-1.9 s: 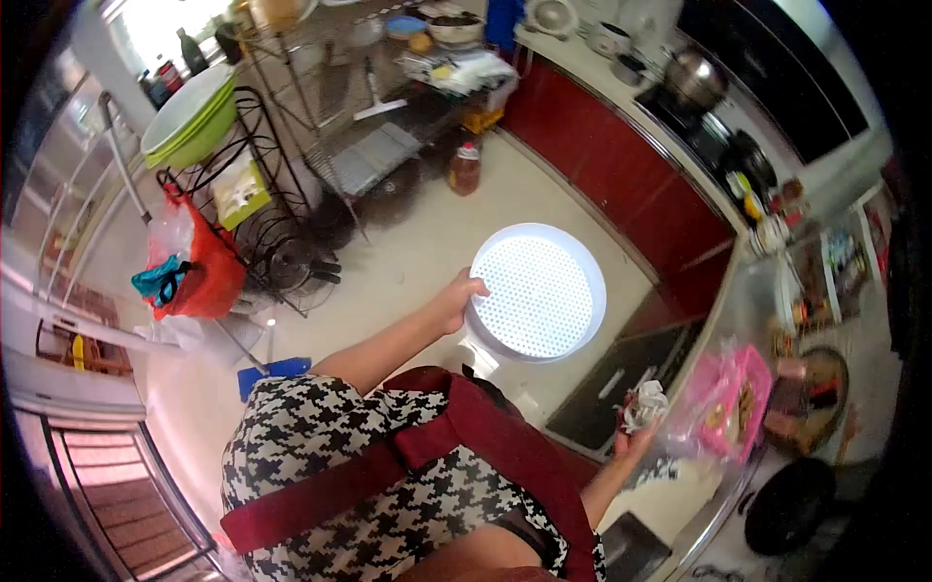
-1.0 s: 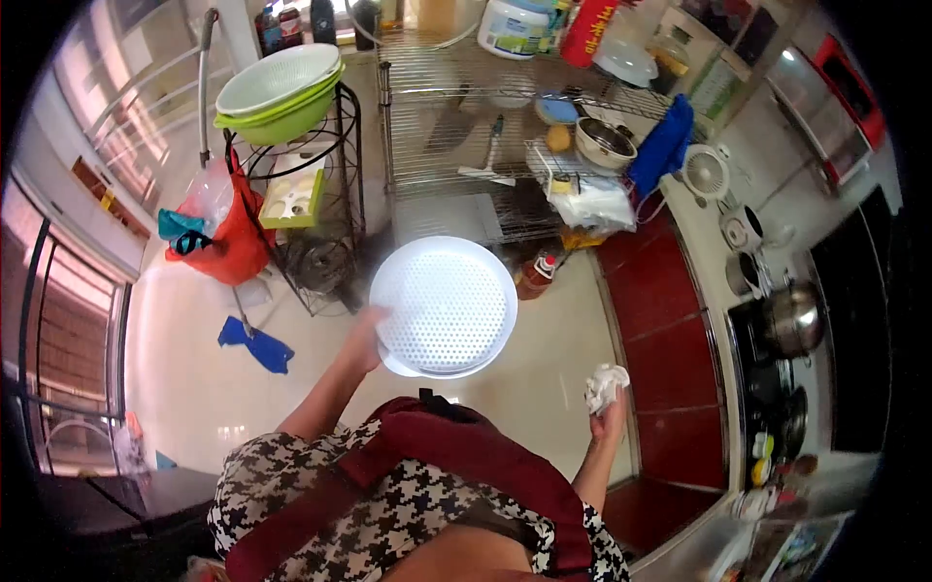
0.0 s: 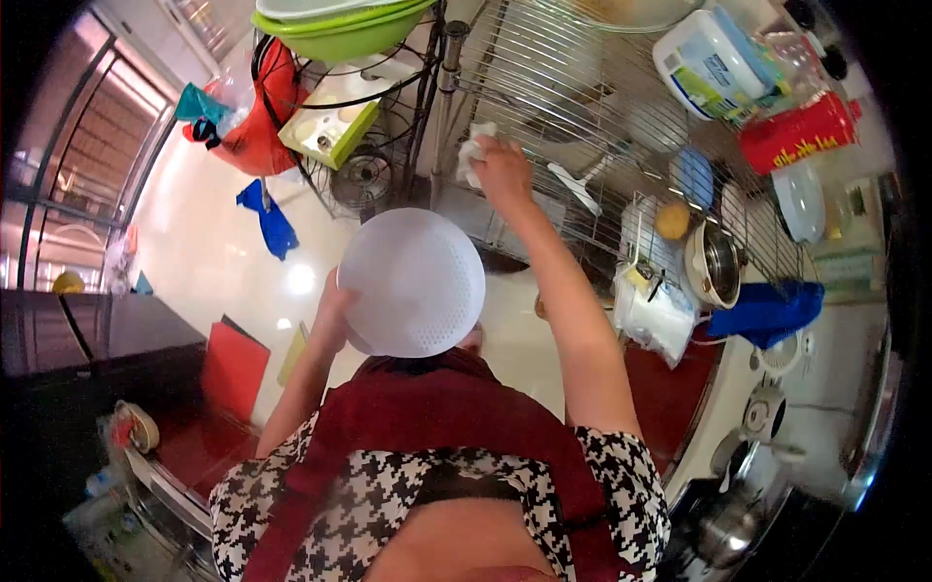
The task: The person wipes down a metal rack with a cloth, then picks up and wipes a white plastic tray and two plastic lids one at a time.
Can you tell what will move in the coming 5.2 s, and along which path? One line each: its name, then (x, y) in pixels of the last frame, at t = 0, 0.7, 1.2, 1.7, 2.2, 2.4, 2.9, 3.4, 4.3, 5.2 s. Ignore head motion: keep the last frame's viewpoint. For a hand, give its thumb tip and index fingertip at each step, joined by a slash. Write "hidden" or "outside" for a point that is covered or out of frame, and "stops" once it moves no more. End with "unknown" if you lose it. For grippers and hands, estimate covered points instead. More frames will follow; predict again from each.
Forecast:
white perforated plastic colander tray: (411, 282) (462, 267) (453, 253) (452, 253) (470, 243) (475, 236) (476, 224) (478, 223) (479, 223) (489, 223)
white wiping cloth: (475, 154) (548, 198) (562, 176) (542, 171) (501, 116) (491, 129) (547, 118) (552, 115) (600, 132) (610, 167)
left hand: (356, 293)/(359, 268) (415, 290)/(402, 271) (401, 280)/(390, 254) (394, 278)/(387, 253) (414, 267)/(404, 240) (417, 260)/(410, 237) (420, 247)/(412, 227) (423, 248)/(412, 228) (426, 244)/(418, 225) (438, 240)/(433, 223)
right hand: (473, 164)/(478, 141) (564, 206)/(556, 194) (572, 177)/(569, 160) (566, 182)/(553, 166) (517, 117)/(509, 94) (514, 126)/(507, 112) (572, 121)/(564, 110) (566, 117)/(559, 112) (611, 132)/(612, 135) (607, 183)/(609, 170)

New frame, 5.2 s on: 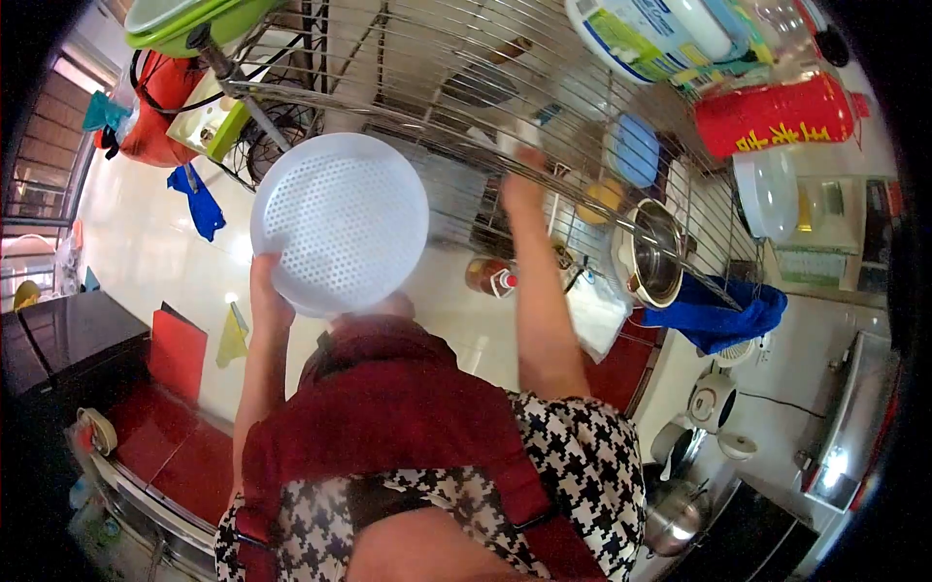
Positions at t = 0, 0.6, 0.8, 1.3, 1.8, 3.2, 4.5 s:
white perforated plastic colander tray: (341, 224) (343, 222) (348, 221) (345, 222) (348, 227) (422, 78) (419, 66)
white wiping cloth: (517, 140) (512, 128) (508, 128) (512, 155) (511, 161) (546, 231) (237, 43)
left hand: (274, 255)/(282, 229) (278, 256)/(284, 234) (277, 251)/(287, 228) (278, 252)/(288, 227) (276, 261)/(284, 235) (367, 79)/(373, 72) (229, 57)/(229, 44)
right hand: (512, 159)/(517, 143) (515, 138)/(518, 132) (521, 147)/(519, 130) (501, 174)/(502, 161) (490, 194)/(498, 166) (573, 239)/(557, 222) (267, 41)/(258, 9)

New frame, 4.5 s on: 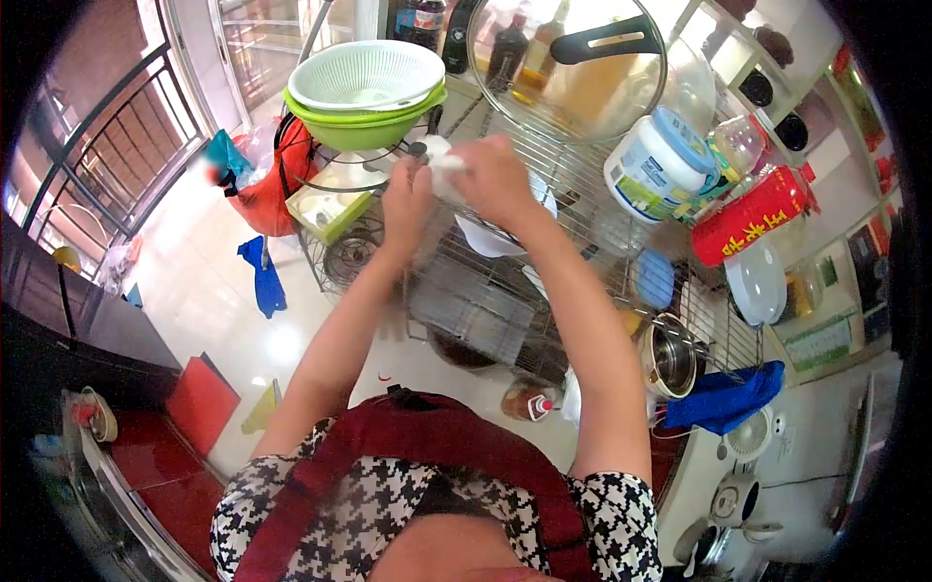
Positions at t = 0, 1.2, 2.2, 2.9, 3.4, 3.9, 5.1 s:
white wiping cloth: (443, 167) (498, 142) (623, 236) (674, 241) (701, 296) (714, 299) (652, 283)
right hand: (462, 175)/(459, 153) (520, 157)/(511, 148) (644, 254)/(640, 242) (688, 255)/(687, 248) (718, 301)/(719, 296) (724, 310)/(723, 301) (663, 296)/(666, 285)

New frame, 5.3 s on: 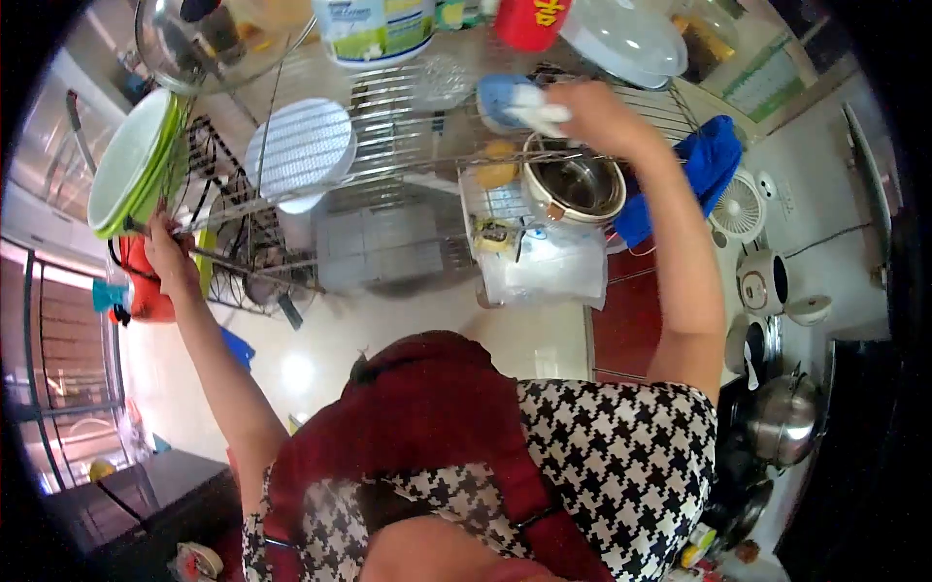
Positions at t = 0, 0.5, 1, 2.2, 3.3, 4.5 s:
white wiping cloth: (536, 111) (452, 245) (425, 220) (386, 137) (409, 142) (364, 231)
left hand: (164, 216)/(164, 201) (161, 215)/(164, 199) (163, 214)/(165, 204) (161, 214)/(163, 203) (160, 215)/(165, 204) (154, 239)/(161, 228)
right hand: (562, 125)/(545, 103) (489, 263)/(476, 239) (435, 214)/(431, 209) (393, 148)/(391, 141) (415, 151)/(414, 137) (386, 245)/(371, 230)

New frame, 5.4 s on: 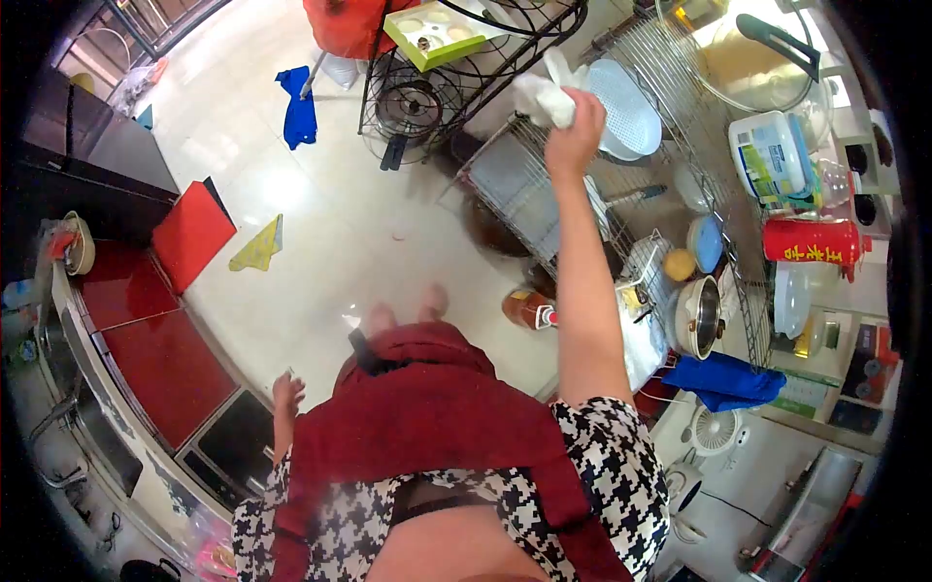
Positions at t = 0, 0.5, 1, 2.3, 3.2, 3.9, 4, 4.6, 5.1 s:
white wiping cloth: (549, 92) (487, 162) (480, 133) (527, 242) (541, 271) (510, 196) (504, 177) (483, 163) (466, 157)
left hand: (287, 372)/(291, 374) (292, 376)/(296, 381) (380, 346)/(371, 339) (398, 305)/(393, 310) (388, 301)/(384, 305) (416, 357)/(390, 352) (412, 362)/(383, 355) (404, 356)/(381, 349) (400, 351)/(382, 345)
right hand: (565, 119)/(566, 98) (507, 176)/(499, 159) (497, 145)/(513, 134) (525, 250)/(528, 244) (544, 278)/(554, 267) (520, 197)/(521, 186) (514, 187)/(514, 175) (489, 170)/(488, 164) (479, 163)/(473, 152)

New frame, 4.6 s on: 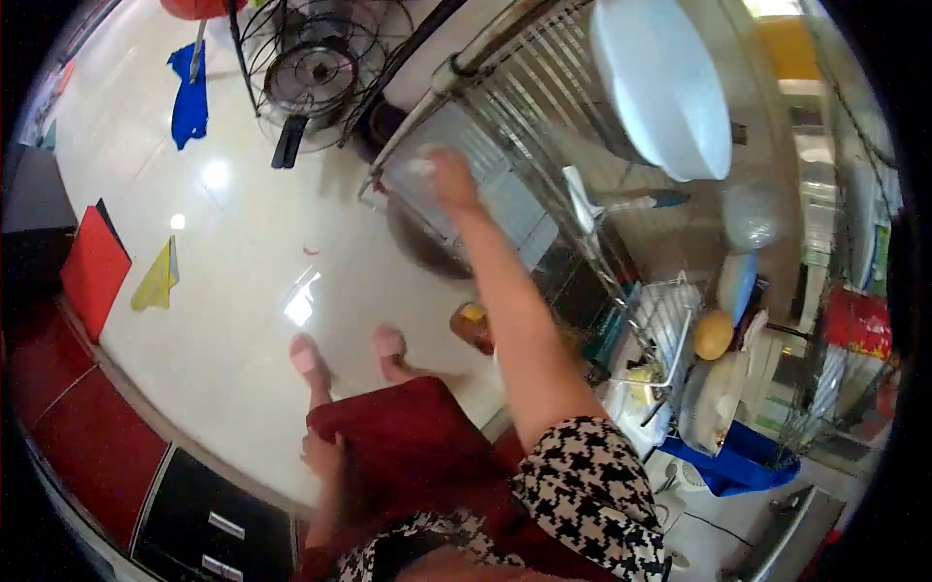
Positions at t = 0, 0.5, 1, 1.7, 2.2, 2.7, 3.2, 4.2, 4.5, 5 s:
white wiping cloth: (422, 163) (394, 158) (456, 209) (470, 167) (483, 166) (500, 142) (494, 120) (520, 174) (556, 217) (538, 215)
right hand: (432, 175)/(431, 164) (415, 166)/(406, 149) (468, 213)/(460, 197) (481, 165)/(483, 148) (499, 166)/(492, 150) (515, 146)/(505, 132) (507, 128)/(502, 111) (507, 195)/(506, 172) (545, 244)/(547, 222) (532, 232)/(541, 217)

